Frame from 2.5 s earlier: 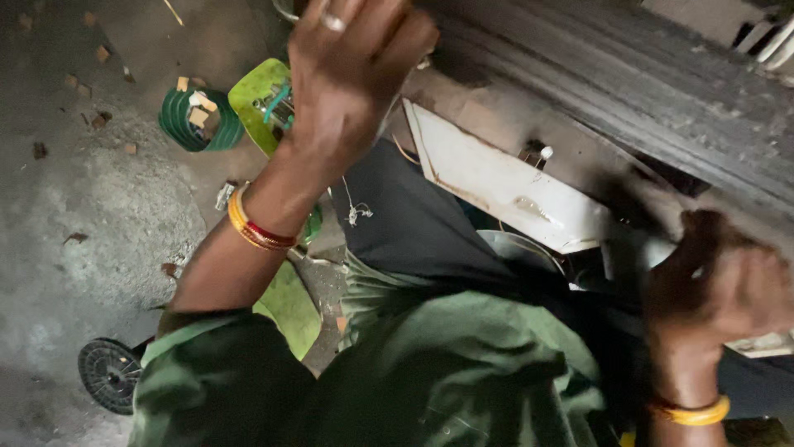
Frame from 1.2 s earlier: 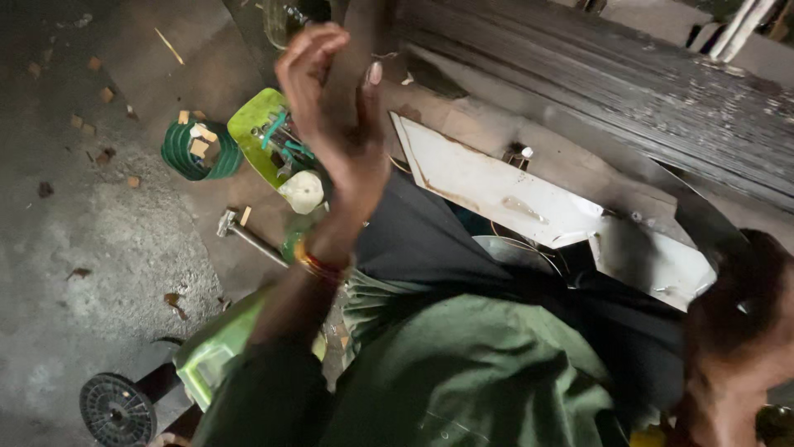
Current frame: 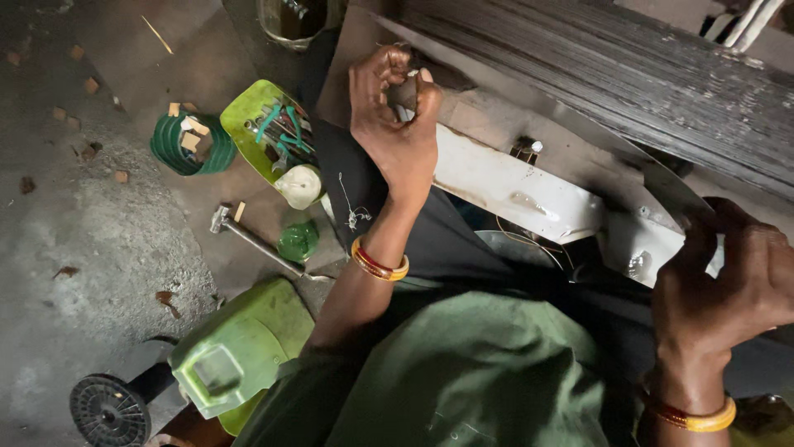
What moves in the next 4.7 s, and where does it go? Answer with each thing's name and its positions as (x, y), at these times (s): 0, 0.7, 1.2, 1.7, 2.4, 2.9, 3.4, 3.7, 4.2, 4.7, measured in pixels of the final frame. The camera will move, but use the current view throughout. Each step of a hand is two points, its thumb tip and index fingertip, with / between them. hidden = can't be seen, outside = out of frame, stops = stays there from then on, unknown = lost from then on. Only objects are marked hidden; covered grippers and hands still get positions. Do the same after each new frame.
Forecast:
thin steel lamination strip: (564, 118) (562, 118) (554, 114) (574, 120) (606, 137) (611, 147) (704, 173) hidden hidden hidden
left hand: (424, 77)/(406, 59) (426, 75)/(407, 53) (425, 80)/(409, 58) (425, 77)/(404, 58) (459, 72)/(441, 69) (465, 89)/(445, 92) (669, 167)/(681, 138) (679, 165)/(674, 144) (662, 164)/(656, 161) (672, 165)/(656, 166)
right hand: (711, 244)/(710, 229) (704, 250)/(706, 234) (700, 245)/(703, 230) (717, 237)/(716, 217) (771, 220)/(791, 224) (789, 229)/(792, 239) outside outside outside outside

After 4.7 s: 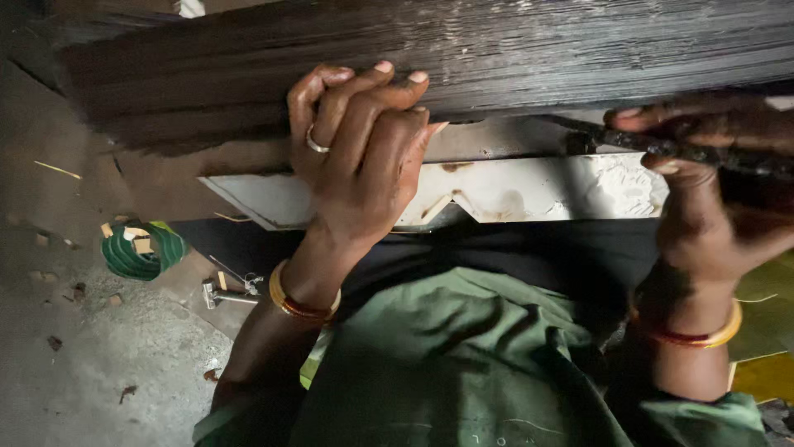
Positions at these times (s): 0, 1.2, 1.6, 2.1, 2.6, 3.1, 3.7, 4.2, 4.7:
dark-handled knife: (682, 150) hidden hidden hidden hidden hidden hidden outside outside
thin steel lamination strip: hidden hidden hidden hidden (414, 190) (443, 184) (458, 184) (497, 163) (569, 151)
left hand: (439, 112)/(417, 125) (207, 122)/(193, 123) (191, 155)/(205, 139) (218, 139)/(222, 131) (264, 145)/(251, 138) (439, 210)/(418, 153) (428, 207)/(427, 182) (382, 210)/(382, 187) (383, 222)/(386, 198)
right hand: (673, 159)/(667, 149) (738, 78)/(728, 34) (684, 81)/(679, 101) (705, 77)/(692, 91) (692, 100)/(683, 101) (478, 218)/(495, 154) (474, 205)/(508, 176) (774, 148)/outside (687, 121)/(750, 104)

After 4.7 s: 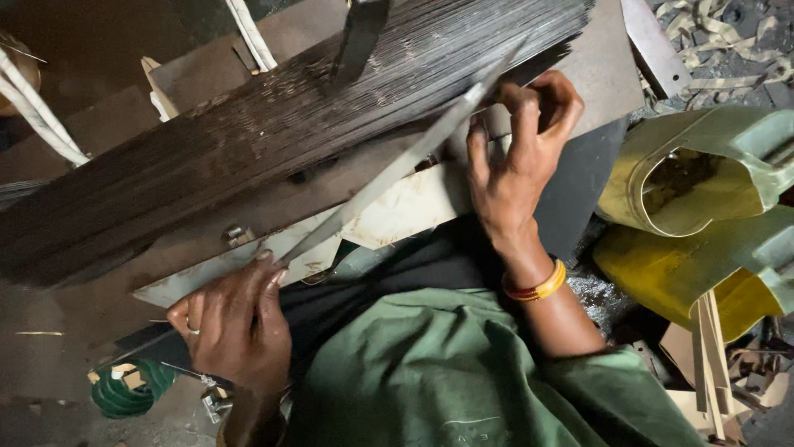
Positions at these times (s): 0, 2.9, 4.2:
left hand: (280, 278)/(267, 258) (189, 209)/(190, 204) (182, 239)/(178, 240)

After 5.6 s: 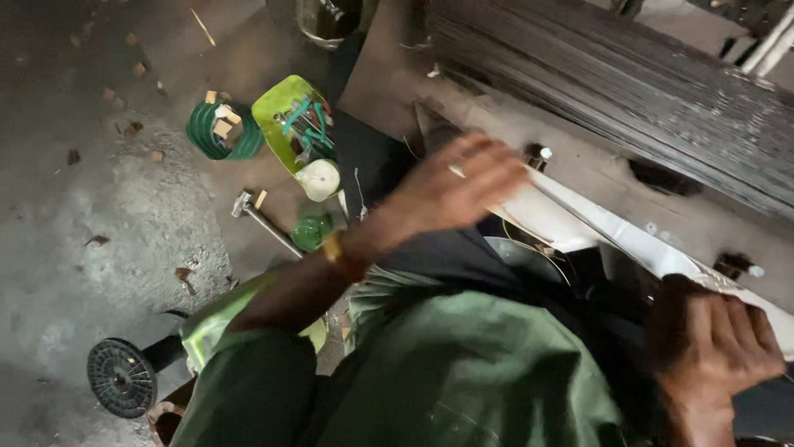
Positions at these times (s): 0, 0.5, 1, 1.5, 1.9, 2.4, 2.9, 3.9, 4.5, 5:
thin steel lamination strip: (583, 217) (569, 131) (597, 139) (632, 156) (661, 183) (705, 173) hidden hidden hidden hidden
left hand: (509, 186)/(534, 171) (434, 60)/(438, 46) (424, 59)/(429, 48) (491, 97)/(510, 67) (674, 176)/(661, 183) (690, 167)/(702, 161) (686, 163)/(681, 170) (688, 171)/(691, 175) (652, 171)/(706, 135) (564, 142)/(651, 80)
right hand: (674, 293)/(692, 312) (684, 237)/(693, 237) (742, 249)/(757, 240) (759, 243)/outside (782, 251)/(793, 271) outside outside outside unknown

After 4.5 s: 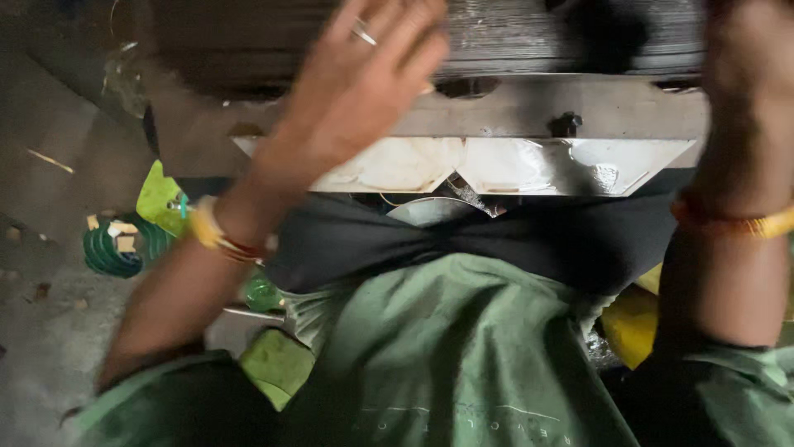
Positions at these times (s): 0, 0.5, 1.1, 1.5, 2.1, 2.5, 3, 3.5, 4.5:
dark-handled knife: (632, 52) outside stops
thin steel lamination strip: hidden hidden hidden hidden (460, 149) (498, 167) (537, 104) (572, 88) (471, 76)
left hand: (425, 90)/(434, 39) (354, 103)/(377, 14) (358, 107)/(400, 59) (442, 187)/(436, 130) (437, 188)/(424, 130) (404, 177)/(415, 157) (440, 138)/(471, 111) (494, 94)/(517, 76) (424, 87)/(437, 67)

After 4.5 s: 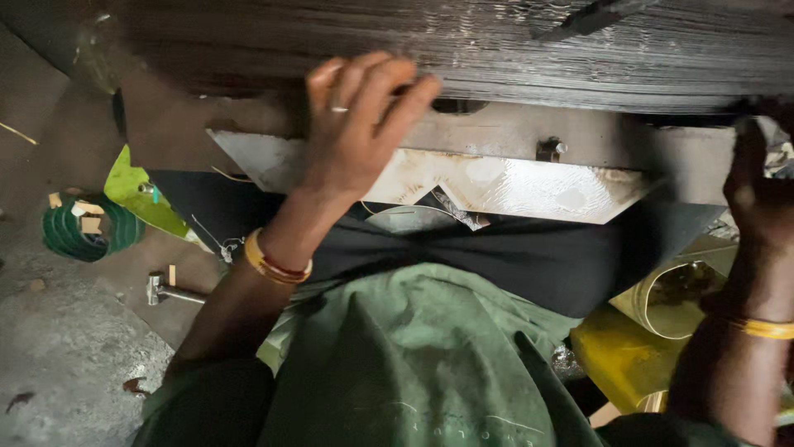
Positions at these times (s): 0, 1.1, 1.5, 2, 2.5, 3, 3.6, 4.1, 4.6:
thin steel lamination strip: hidden hidden hidden hidden (448, 171) (398, 178) (334, 90) (380, 99) (450, 107)
left hand: (407, 105)/(420, 87) (275, 107)/(279, 109) (427, 203)/(416, 139) (428, 193)/(415, 138) (429, 201)/(420, 146) (287, 151)/(288, 129) (126, 101)/(120, 64) (166, 85)/(165, 77) (454, 99)/(443, 110)

